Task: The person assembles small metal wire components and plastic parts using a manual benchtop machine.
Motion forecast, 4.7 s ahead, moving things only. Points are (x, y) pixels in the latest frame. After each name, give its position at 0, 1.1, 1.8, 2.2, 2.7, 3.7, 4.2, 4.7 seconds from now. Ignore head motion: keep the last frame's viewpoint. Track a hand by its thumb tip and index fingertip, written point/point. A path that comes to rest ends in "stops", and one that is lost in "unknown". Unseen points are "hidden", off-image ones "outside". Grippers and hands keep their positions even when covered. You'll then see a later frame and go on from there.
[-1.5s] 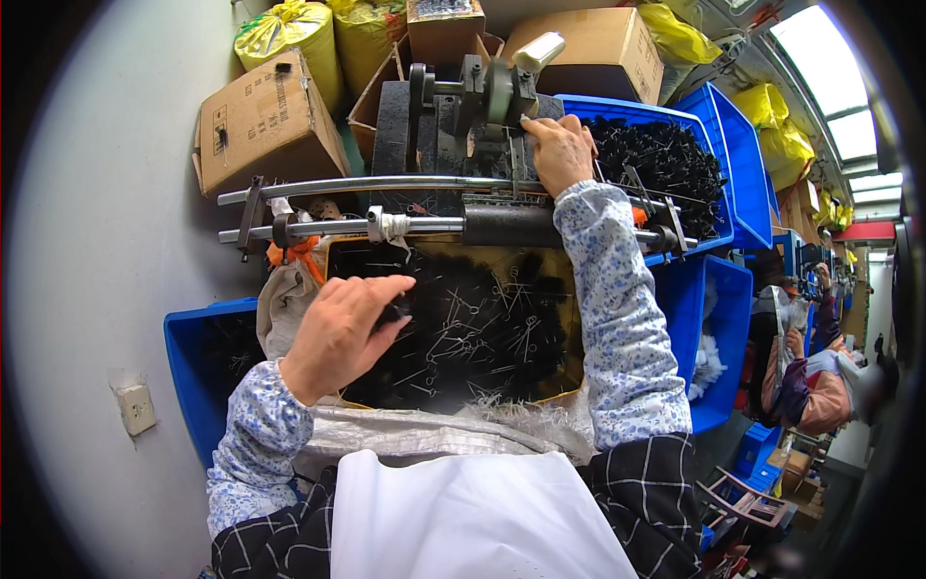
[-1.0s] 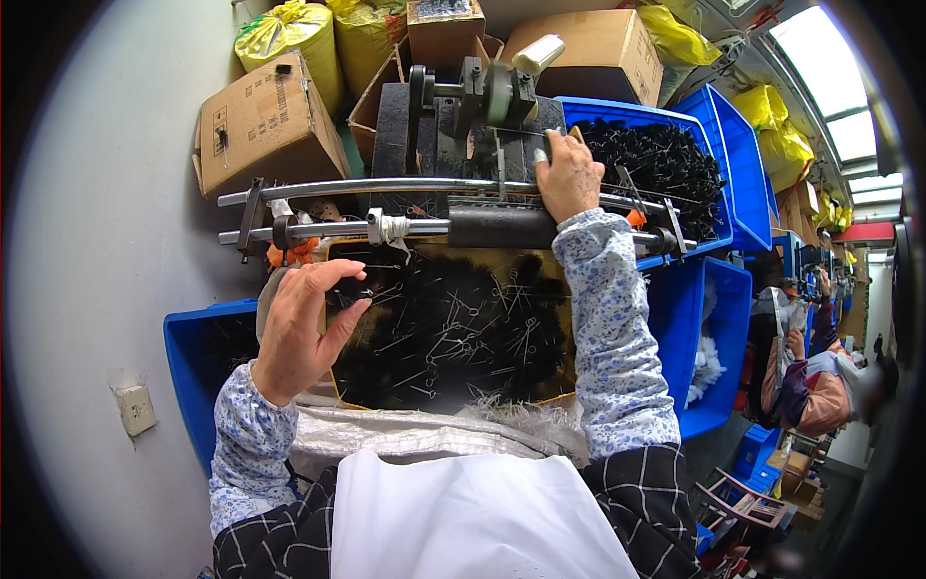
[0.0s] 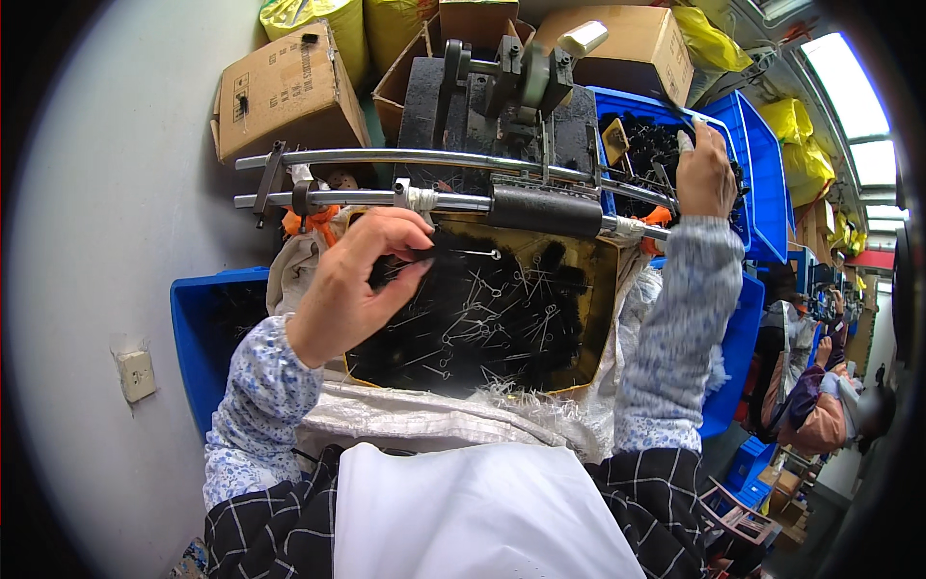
sliding machine carriage with black sleeve: (546, 211) (532, 209) (484, 205) (544, 207) (544, 207) (537, 212) (490, 207) (540, 211)
black wire-handled brush: (441, 252) (542, 111) (512, 110) (560, 120) hidden hidden hidden hidden
black wire-handled brush: hidden hidden (368, 249) (401, 234) (493, 220) (556, 117) (520, 112) (560, 119)
black wire-handled brush: hidden hidden hidden hidden hidden (396, 270) (369, 250) (380, 230)
left hand: (419, 267)/(420, 241) (422, 295)/(430, 281) (338, 269)/(339, 245) (365, 251)/(366, 228) (478, 242)/(481, 217) (404, 284)/(411, 252) (375, 262)/(375, 230) (355, 250)/(363, 215)
right hand: (691, 136)/(693, 120) (558, 126)/(547, 108) (528, 136)/(541, 114) (587, 132)/(588, 124) (522, 225)/(529, 193) (576, 134)/(570, 114) (536, 134)/(548, 114) (579, 137)/(585, 127)

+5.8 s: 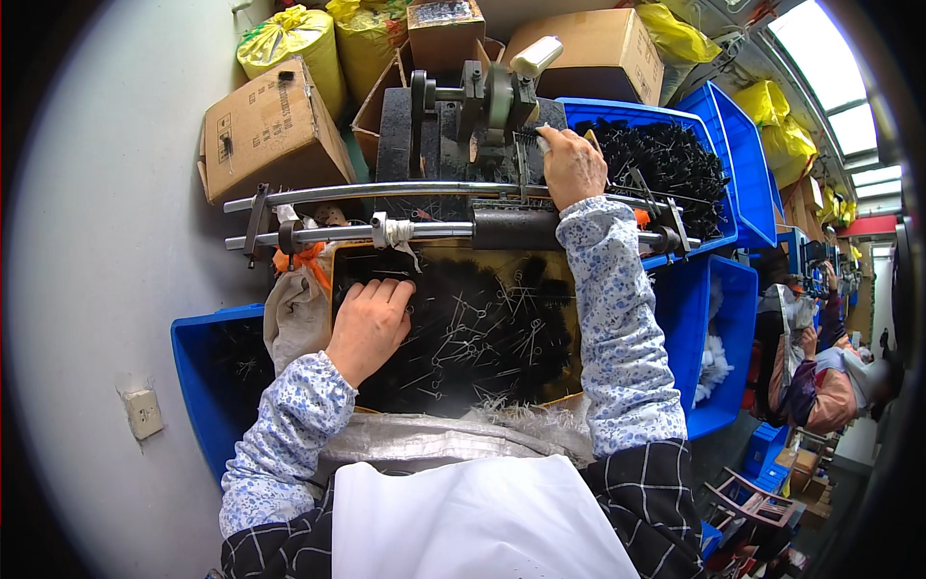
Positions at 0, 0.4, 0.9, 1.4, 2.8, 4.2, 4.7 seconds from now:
sliding machine carriage with black sleeve: (524, 229) (523, 229) (491, 229) (524, 228) (524, 229) (530, 232) (519, 226)
black wire-handled brush: (530, 136) (526, 132) (508, 136) (539, 137) hidden hidden hidden
black wire-handled brush: hidden hidden (388, 301) (376, 277) (526, 137) (543, 140) hidden
black wire-handled brush: hidden hidden hidden hidden hidden (372, 263) (443, 260)
left hand: (400, 317)/(410, 285) (401, 320)/(417, 293) (380, 318)/(390, 283) (361, 299)/(363, 269) (413, 338)/(425, 312) (344, 281)/(350, 253) (417, 276)/(417, 254)
right hand: (548, 144)/(544, 130) (549, 147)/(532, 130) (530, 159)/(540, 135) (554, 156)/(565, 138) (546, 146)/(540, 130) (558, 160)/(567, 142) (610, 161)/(612, 140)

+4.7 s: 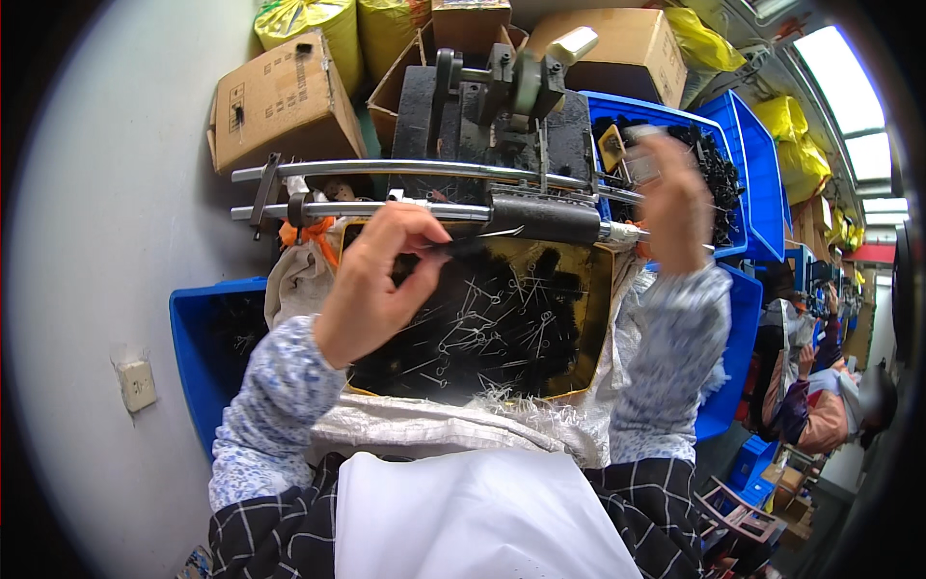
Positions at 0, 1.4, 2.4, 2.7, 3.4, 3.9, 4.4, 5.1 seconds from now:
sliding machine carriage with black sleeve: (544, 216) (544, 220) (486, 215) (543, 219) stops
black wire-handled brush: (463, 243) (557, 126) (516, 122) (561, 127) hidden hidden hidden hidden
black wire-handled brush: hidden hidden (397, 284) (414, 252) (494, 186) (552, 127) (563, 127) (563, 127)
left hand: (434, 258)/(436, 235) (371, 334)/(372, 312) (387, 297)/(388, 270) (377, 274)/(382, 249) (423, 270)/(419, 243) (387, 281)/(393, 242) (401, 310)/(402, 263) (372, 288)/(388, 266)
right hand: (637, 159)/(641, 138) (581, 142)/(568, 125) (539, 143)/(547, 129) (579, 147)/(589, 135) (529, 206)/(520, 187) (573, 138)/(564, 122) (578, 153)/(592, 132) (580, 151)/(591, 131)

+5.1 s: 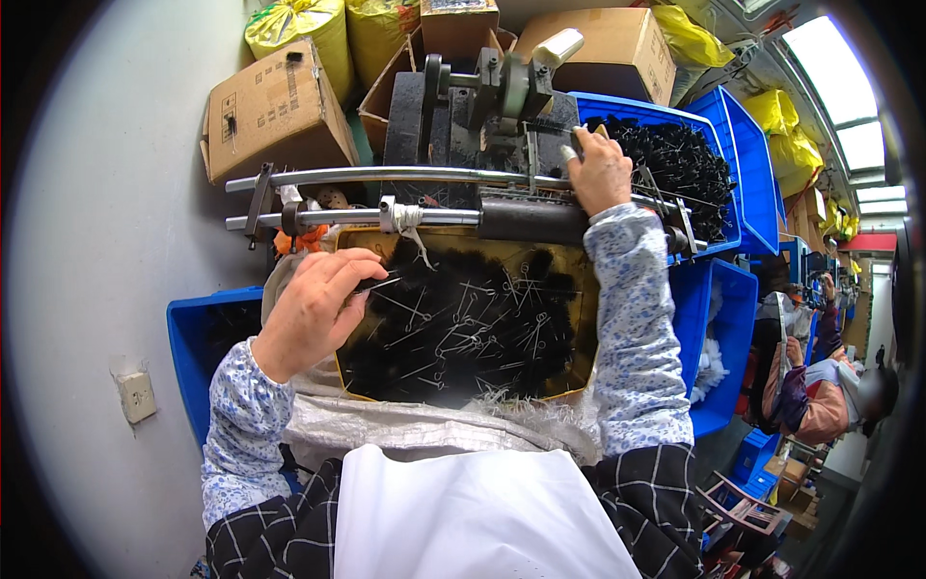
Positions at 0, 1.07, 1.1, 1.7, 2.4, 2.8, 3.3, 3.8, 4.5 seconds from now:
sliding machine carriage with black sleeve: (534, 219) (532, 222) (532, 222) (532, 221) (478, 218) (529, 218) stops
black wire-handled brush: (362, 288) (547, 133) (546, 133) (539, 126) (505, 123) (549, 127) hidden hidden hidden
black wire-handled brush: hidden hidden hidden (389, 275) (392, 270) (398, 245) (449, 247) (546, 133) (535, 124)
left hand: (363, 296)/(378, 273) (418, 299)/(418, 268) (417, 298)/(417, 267) (388, 293)/(389, 258) (362, 291)/(356, 259) (362, 276)/(358, 247) (415, 272)/(413, 247) (359, 287)/(375, 263) (410, 321)/(405, 281)
right hand: (567, 151)/(578, 130) (565, 143)/(564, 130) (564, 142)/(563, 129) (560, 137)/(553, 121) (524, 143)/(535, 128) (565, 152)/(576, 130) (610, 149)/(619, 140) (566, 142)/(560, 129) (552, 134)/(542, 120)

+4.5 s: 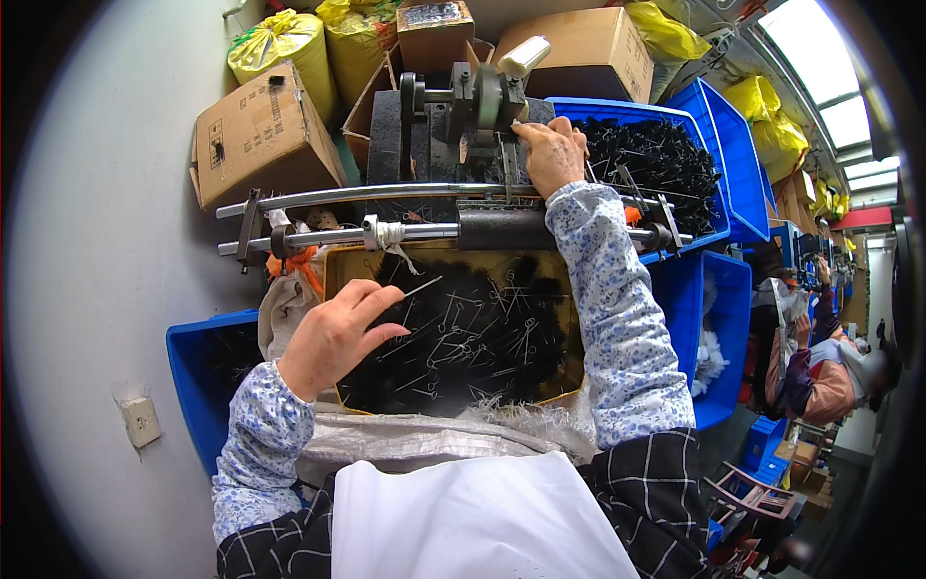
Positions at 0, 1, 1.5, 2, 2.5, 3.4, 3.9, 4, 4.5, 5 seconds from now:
sliding machine carriage with black sleeve: (509, 229) (512, 228) (509, 228) (509, 228) (509, 229) (457, 231) (516, 228) stops
black wire-handled brush: (394, 300) (373, 291) (440, 270) (519, 138) (510, 134) (480, 135) (539, 137) (585, 129) hidden hidden
black wire-handled brush: hidden hidden hidden hidden (371, 293) (354, 287) (410, 273) (409, 279) (516, 156) (519, 139)
left hand: (399, 334)/(392, 296) (376, 301)/(372, 272) (419, 299)/(413, 262) (379, 323)/(374, 288) (364, 310)/(364, 281) (337, 297)/(328, 280) (377, 297)/(369, 273) (383, 303)/(377, 281) (404, 302)/(396, 278) (404, 317)/(412, 285)
right hand: (528, 142)/(518, 129) (543, 158)/(551, 139) (602, 147)/(598, 129) (538, 148)/(533, 133) (531, 145)/(520, 125) (500, 159)/(510, 136) (566, 139)/(562, 136) (608, 133)/(601, 129) (541, 166)/(532, 151) (539, 153)/(530, 137)

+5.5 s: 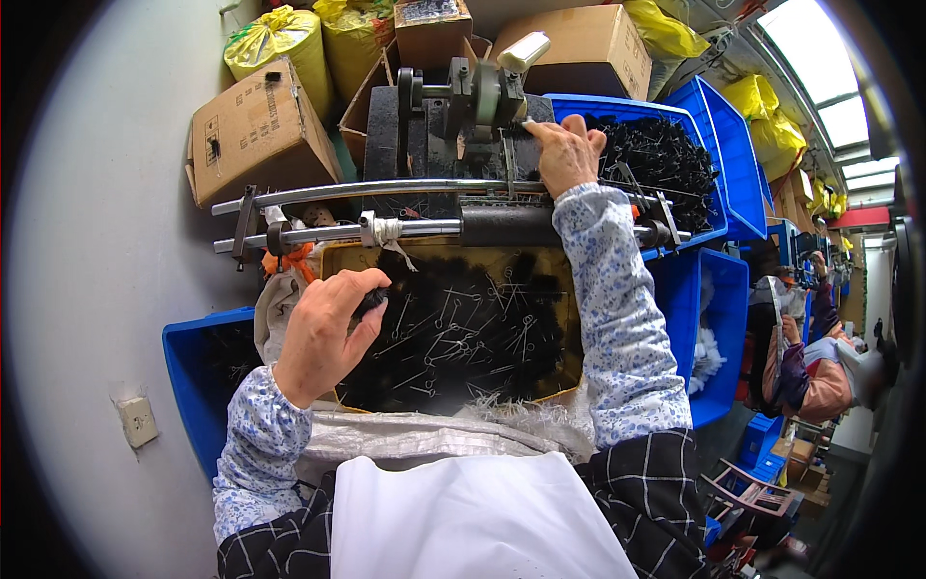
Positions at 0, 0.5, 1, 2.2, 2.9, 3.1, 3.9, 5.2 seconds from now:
sliding machine carriage with black sleeve: (512, 224) (466, 225) (510, 225) (510, 225) (494, 226) (456, 225) (512, 225) (505, 230)
black wire-handled brush: (517, 130) (486, 131) (521, 132) hidden hidden hidden hidden hidden
black wire-handled brush: (372, 300) (339, 280) (355, 262) (513, 133) (510, 132) (477, 130) (633, 109) hidden
black wire-handled brush: hidden hidden hidden hidden (350, 286) (348, 275) (433, 261) (519, 137)
left hand: (379, 309)/(383, 284) (353, 288)/(351, 258) (340, 272)/(336, 249) (389, 273)/(375, 256) (356, 300)/(356, 270) (347, 288)/(348, 259) (409, 281)/(403, 260) (364, 309)/(371, 280)
right hand: (541, 147)/(528, 130) (508, 151)/(514, 135) (542, 148)/(547, 136) (530, 144)/(527, 130) (530, 151)/(542, 131) (497, 150)/(505, 134) (638, 135)/(644, 118) (540, 159)/(550, 136)

